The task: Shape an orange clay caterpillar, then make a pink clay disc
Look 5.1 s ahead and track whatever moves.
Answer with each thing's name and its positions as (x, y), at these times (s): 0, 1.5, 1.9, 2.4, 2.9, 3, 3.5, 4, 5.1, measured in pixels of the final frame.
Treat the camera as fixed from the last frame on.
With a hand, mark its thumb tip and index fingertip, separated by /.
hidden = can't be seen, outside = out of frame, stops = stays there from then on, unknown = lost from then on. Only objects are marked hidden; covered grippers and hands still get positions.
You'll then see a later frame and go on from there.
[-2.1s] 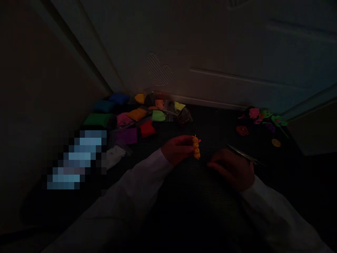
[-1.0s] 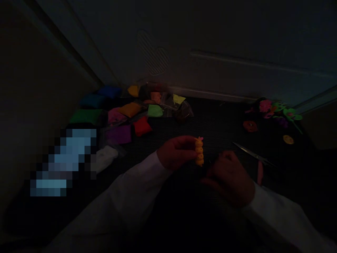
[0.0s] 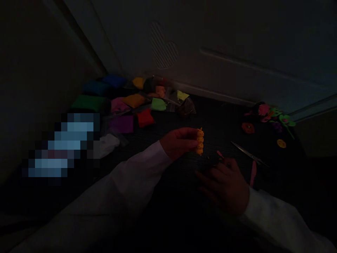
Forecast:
orange clay caterpillar: (200, 142) (199, 140) (199, 140) (199, 139) (200, 141) (200, 141) (203, 153) (205, 155) (242, 133)
tiny orange clay antenna: hidden hidden hidden hidden (201, 165) (201, 165) (212, 160) (211, 153) (289, 129)
left hand: (200, 145)/(200, 133) (199, 143)/(200, 132) (199, 144)/(200, 133) (199, 143)/(201, 132) (199, 144)/(201, 133) (199, 145)/(201, 133) (202, 155)/(204, 141) (203, 157)/(206, 143) (241, 145)/(245, 115)
right hand: (203, 187)/(196, 171) (208, 179)/(201, 168) (207, 180)/(200, 168) (207, 180)/(200, 166) (206, 171)/(204, 165) (205, 169)/(203, 165) (217, 166)/(214, 162) (216, 161)/(212, 157) (296, 141)/(288, 138)

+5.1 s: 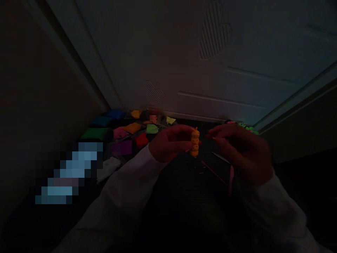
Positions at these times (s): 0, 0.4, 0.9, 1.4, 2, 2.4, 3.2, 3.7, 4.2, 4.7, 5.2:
orange clay caterpillar: (195, 143) (203, 144) (206, 142) (207, 144) (208, 145) (208, 145) (207, 144) (206, 144) (207, 145) (206, 145) (206, 139)
tiny orange clay antenna: (214, 138) (221, 134) (223, 132) (220, 139) (218, 138) (219, 138) (218, 135) (219, 135) (217, 136) (219, 136) (217, 125)
left hand: (194, 148)/(195, 134) (200, 147)/(210, 130) (204, 148)/(214, 133) (203, 149)/(214, 138) (204, 151)/(214, 140) (205, 150)/(215, 140) (203, 150)/(213, 136) (204, 149)/(214, 136) (204, 150)/(214, 137) (203, 149)/(214, 136) (204, 143)/(211, 127)
right hand: (217, 144)/(214, 142) (225, 138)/(222, 137) (223, 139)/(224, 134) (221, 143)/(222, 141) (221, 145)/(222, 142) (222, 142)/(222, 142) (219, 145)/(216, 132) (220, 143)/(219, 136) (218, 144)/(217, 138) (219, 144)/(216, 133) (216, 140)/(210, 123)

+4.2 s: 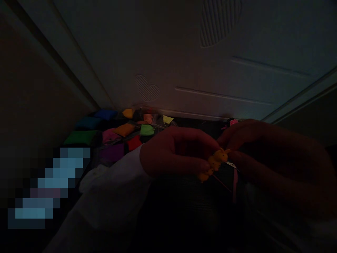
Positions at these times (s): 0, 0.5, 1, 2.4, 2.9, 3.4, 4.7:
orange clay caterpillar: (214, 163) (213, 164) (213, 156) (204, 120) (203, 119) (201, 120) (204, 130)
thin pink sculpting tool: (222, 183) (222, 183) (222, 183) (222, 183) (222, 183) (222, 183) (208, 169)
tiny orange clay antenna: (229, 151) (231, 151) (229, 137) hidden hidden hidden hidden
left hand: (210, 171)/(224, 152) (209, 169)/(224, 152) (210, 160)/(220, 140) (201, 122)/(201, 113) (201, 122)/(201, 113) (195, 118)/(196, 105) (196, 119)/(203, 116)
right hand: (230, 162)/(229, 154) (230, 162)/(227, 148) (227, 158)/(219, 133) (207, 140)/(207, 123) (205, 138)/(206, 123) (205, 137)/(204, 123) (213, 175)/(210, 173)

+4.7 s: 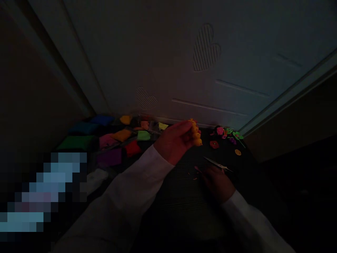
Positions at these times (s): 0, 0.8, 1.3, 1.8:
orange clay caterpillar: (196, 133) (199, 132) (202, 130) (206, 131)
thin pink sculpting tool: (199, 171) (325, 141) (258, 126) hidden
left hand: (190, 124)/(195, 123) (200, 122)/(200, 116) (202, 126)/(205, 117) (205, 128)/(207, 118)
right hand: (203, 174)/(201, 174) (280, 144)/(277, 128) (247, 129)/(231, 125) unknown

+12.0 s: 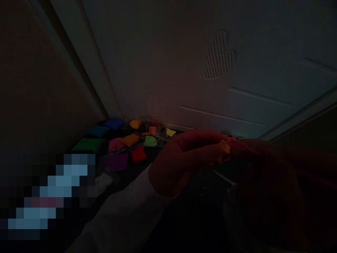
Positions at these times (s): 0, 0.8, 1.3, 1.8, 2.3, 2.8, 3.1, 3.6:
orange clay caterpillar: (224, 151) (215, 154) (218, 156) (220, 155) (219, 156) (213, 150) (186, 127) (178, 123)
thin pink sculpting tool: hidden hidden (293, 151) (292, 148) (295, 150) (303, 148) (261, 165) hidden
left hand: (226, 150)/(229, 142) (219, 147)/(225, 137) (219, 149)/(228, 140) (221, 149)/(231, 140) (219, 150)/(228, 141) (211, 141)/(218, 134) (183, 121)/(187, 117) (175, 117)/(178, 114)

